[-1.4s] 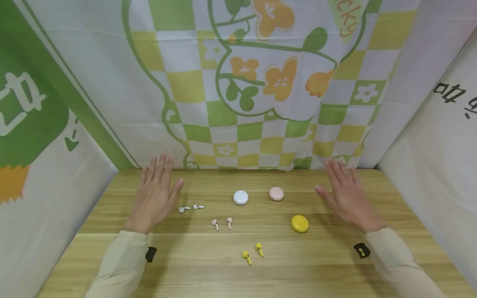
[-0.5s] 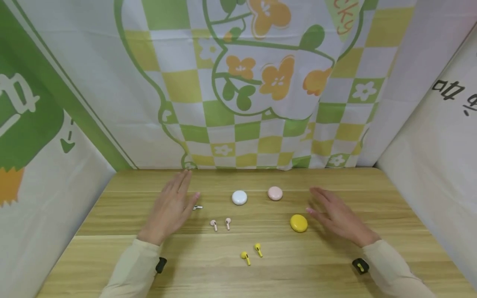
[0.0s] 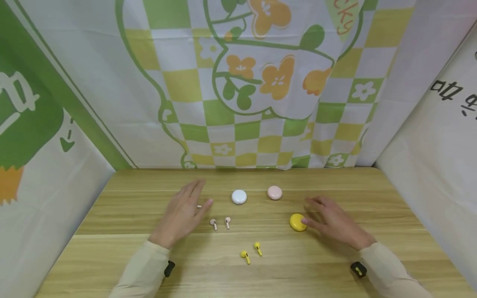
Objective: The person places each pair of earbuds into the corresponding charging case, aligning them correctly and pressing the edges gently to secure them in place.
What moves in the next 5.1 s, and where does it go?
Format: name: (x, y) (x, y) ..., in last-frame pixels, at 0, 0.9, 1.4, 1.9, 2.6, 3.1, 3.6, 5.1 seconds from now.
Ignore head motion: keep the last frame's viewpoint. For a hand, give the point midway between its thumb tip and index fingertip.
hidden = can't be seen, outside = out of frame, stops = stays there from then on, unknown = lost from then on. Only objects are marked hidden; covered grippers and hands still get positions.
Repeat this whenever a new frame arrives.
yellow charging case: (298, 222) (298, 222) (298, 222) (298, 221) (288, 217) (277, 217) (270, 216) (257, 210)
left hand: (203, 189) (218, 196) (228, 202) (238, 209) (248, 214) (249, 216) (249, 215) (247, 211)
right hand: (296, 208) (292, 221) (291, 223) (290, 222) (280, 217) (271, 217) (263, 217) (255, 212)

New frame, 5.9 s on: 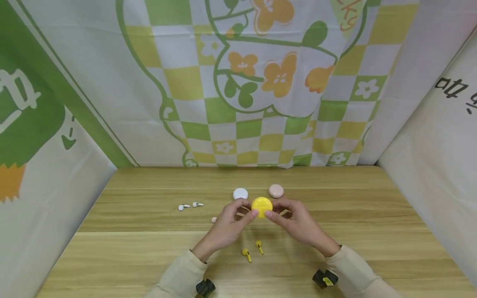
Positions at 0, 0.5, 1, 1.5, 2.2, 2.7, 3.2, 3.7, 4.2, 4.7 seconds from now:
left hand: (251, 209) (252, 207) (253, 203) (252, 205) (253, 206) (251, 204) (246, 200) (242, 211) (242, 229) (243, 242)

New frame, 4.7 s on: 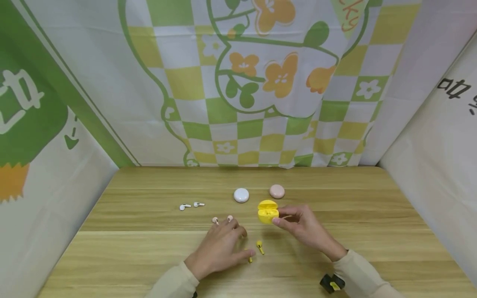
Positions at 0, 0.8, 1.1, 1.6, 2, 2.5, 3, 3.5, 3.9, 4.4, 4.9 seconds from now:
yellow earbud: (250, 258) (246, 252) (246, 252) (246, 251) (246, 243) (245, 217) (254, 213) (256, 214) (256, 215) (264, 212) (269, 211)
left hand: (243, 242) (243, 254) (242, 253) (242, 253) (241, 242) (240, 218) (249, 214) (252, 216) (251, 216) (251, 216) (253, 229)

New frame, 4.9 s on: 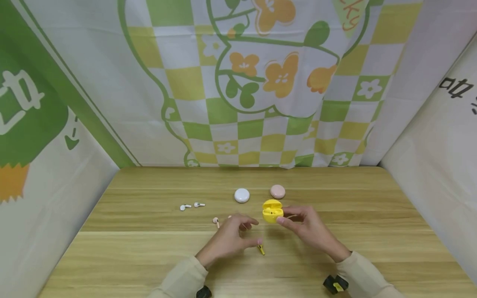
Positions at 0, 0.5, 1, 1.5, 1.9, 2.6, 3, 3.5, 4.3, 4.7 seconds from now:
yellow charging case: (273, 211) (280, 208) (285, 208) (284, 209) (282, 209) (281, 211) (276, 215) (269, 218) (266, 220) (265, 220)
yellow earbud: (269, 211) (277, 207) (281, 207) (280, 208) (278, 209) (277, 211) (272, 214) (265, 219) hidden hidden
yellow earbud: (261, 248) (261, 248) (261, 248) (260, 246) (259, 247) (255, 237) (253, 218) (258, 212) (264, 214) (266, 214)
left hand: (254, 230) (256, 237) (256, 240) (256, 243) (253, 247) (250, 236) (247, 219) (253, 214) (257, 215) (259, 214)
right hand: (268, 215) (276, 212) (280, 211) (279, 213) (277, 213) (276, 215) (272, 218) (265, 221) (260, 222) (260, 222)

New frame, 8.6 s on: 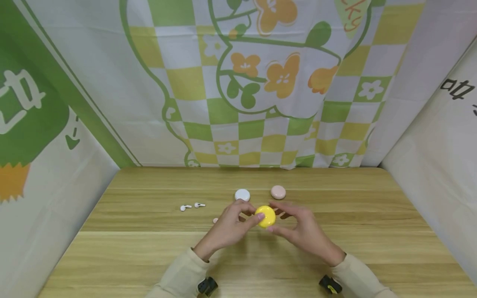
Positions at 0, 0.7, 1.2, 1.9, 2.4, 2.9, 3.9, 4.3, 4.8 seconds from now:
yellow charging case: (265, 216) (267, 219) (268, 219) (283, 209) (301, 198) (309, 193) stops
left hand: (256, 216) (258, 217) (259, 218) (252, 211) (248, 211) (238, 209) (233, 209) stops
right hand: (260, 215) (258, 219) (258, 220) (272, 210) (291, 197) (299, 192) stops

